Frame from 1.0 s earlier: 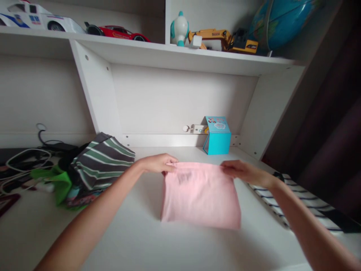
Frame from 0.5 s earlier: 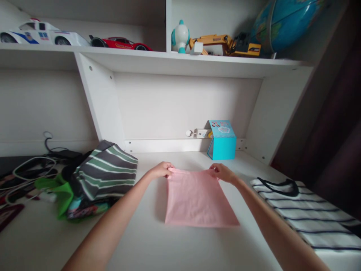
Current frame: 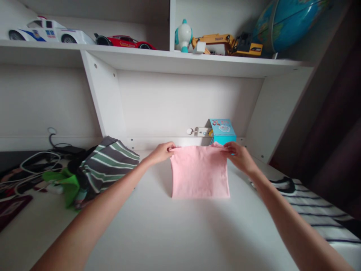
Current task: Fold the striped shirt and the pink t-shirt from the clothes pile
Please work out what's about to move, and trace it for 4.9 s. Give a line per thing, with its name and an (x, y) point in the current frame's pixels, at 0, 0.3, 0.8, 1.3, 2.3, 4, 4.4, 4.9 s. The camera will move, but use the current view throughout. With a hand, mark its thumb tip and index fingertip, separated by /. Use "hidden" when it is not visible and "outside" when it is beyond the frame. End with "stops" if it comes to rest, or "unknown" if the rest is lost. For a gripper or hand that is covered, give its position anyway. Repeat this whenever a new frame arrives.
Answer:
pink t-shirt with black lettering: (200, 172) (204, 181) (199, 198) (203, 207) (277, 215) (315, 214) stops
gray and green striped shirt: (109, 161) (109, 161) (109, 161) (109, 161) (109, 161) (109, 161) (115, 171) (153, 199)
left hand: (173, 154)/(176, 153) (168, 164)/(177, 157) (222, 257)/(230, 228) (179, 199)/(182, 185) (229, 196)/(231, 181) (124, 146)/(124, 150) (118, 142)/(116, 148) outside
right hand: (223, 153)/(223, 151) (236, 209)/(229, 196) (208, 186)/(201, 179) (224, 207)/(219, 191) (291, 198)/(282, 191) (249, 183)/(245, 179) (207, 186)/(203, 181) (197, 214)/(188, 203)

